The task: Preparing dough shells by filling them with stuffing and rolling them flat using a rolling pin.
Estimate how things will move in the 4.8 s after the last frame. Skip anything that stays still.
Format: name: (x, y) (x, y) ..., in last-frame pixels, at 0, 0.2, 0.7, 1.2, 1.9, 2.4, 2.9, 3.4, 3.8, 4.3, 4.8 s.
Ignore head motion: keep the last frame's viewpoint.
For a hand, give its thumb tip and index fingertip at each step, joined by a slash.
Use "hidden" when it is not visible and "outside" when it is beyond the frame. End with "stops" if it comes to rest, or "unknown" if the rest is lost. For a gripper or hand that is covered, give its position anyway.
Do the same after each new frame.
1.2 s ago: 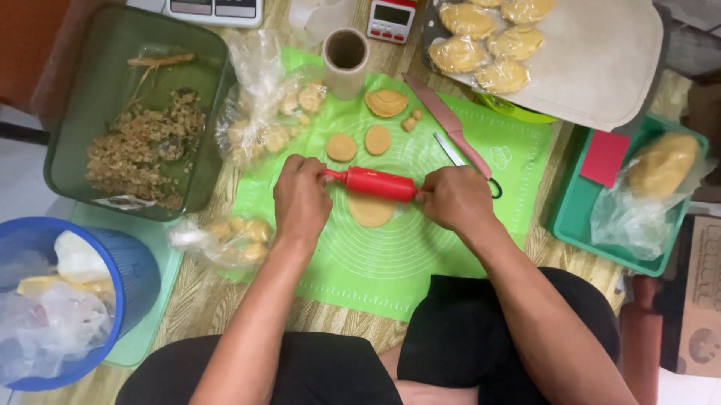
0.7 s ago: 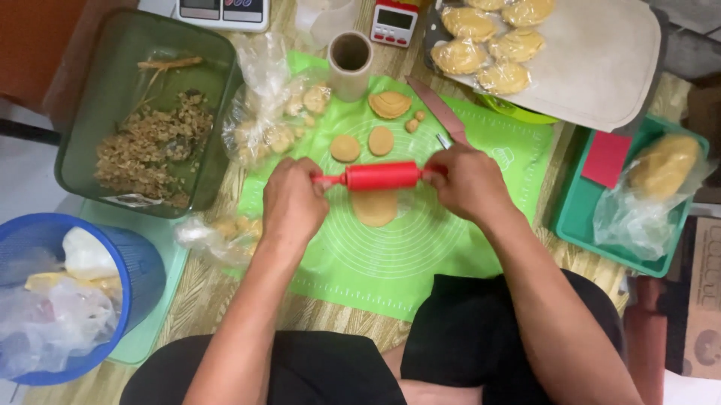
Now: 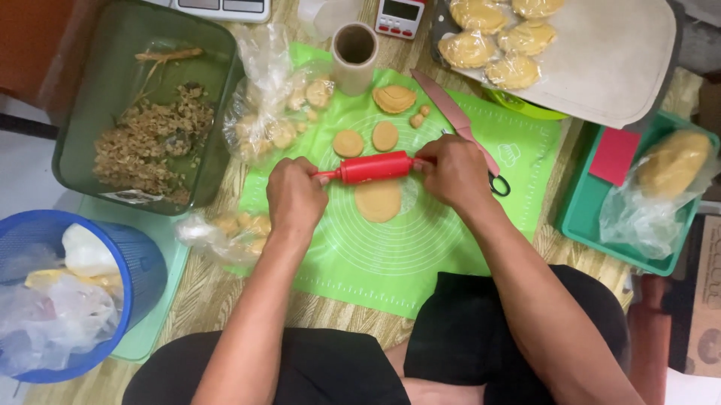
small red rolling pin: (375, 168) (376, 165) (386, 188) (416, 215) (386, 202) (402, 176) (390, 198) (364, 188) (349, 167) (389, 195) (360, 212)
left hand: (324, 183)/(315, 178) (324, 181)/(316, 178) (348, 230)/(337, 233) (390, 266)/(378, 266) (335, 178)/(336, 169) (343, 170)/(348, 162) (343, 251)/(340, 249) (322, 244)/(318, 235) (304, 222)/(299, 202) (347, 166)/(351, 152) (333, 178)/(336, 171)
right hand: (423, 167)/(416, 159) (423, 160)/(418, 150) (423, 159)/(415, 158) (450, 182)/(438, 180) (423, 231)/(426, 228) (446, 189)/(444, 185) (428, 169)/(421, 164) (394, 157)/(389, 156) (390, 133)/(381, 136) (421, 230)/(423, 231) (383, 251)/(389, 254)

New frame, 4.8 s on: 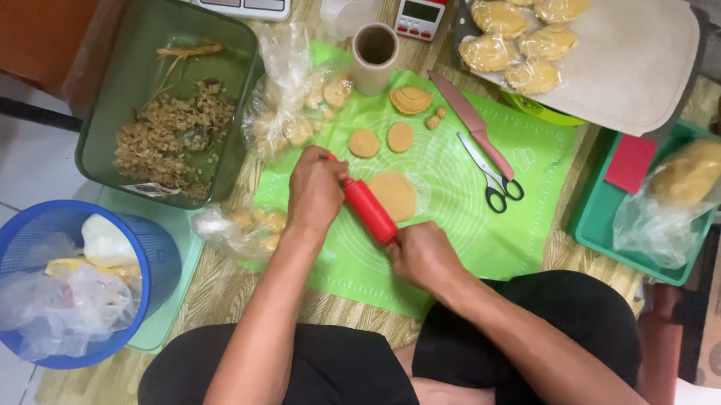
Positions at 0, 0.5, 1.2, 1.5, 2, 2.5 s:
small red rolling pin: (370, 211) (393, 199) (400, 192) (382, 229) (401, 192) (400, 168)
left hand: (343, 176)/(347, 169) (360, 170)/(359, 156) (350, 177)/(351, 170) (332, 205)/(339, 203) (350, 187)/(347, 180) (345, 176)/(336, 171)
right hand: (391, 251)/(396, 255) (420, 233)/(426, 237) (446, 210)/(441, 213) (425, 251)/(417, 253) (449, 205)/(443, 208) (449, 169)/(447, 163)

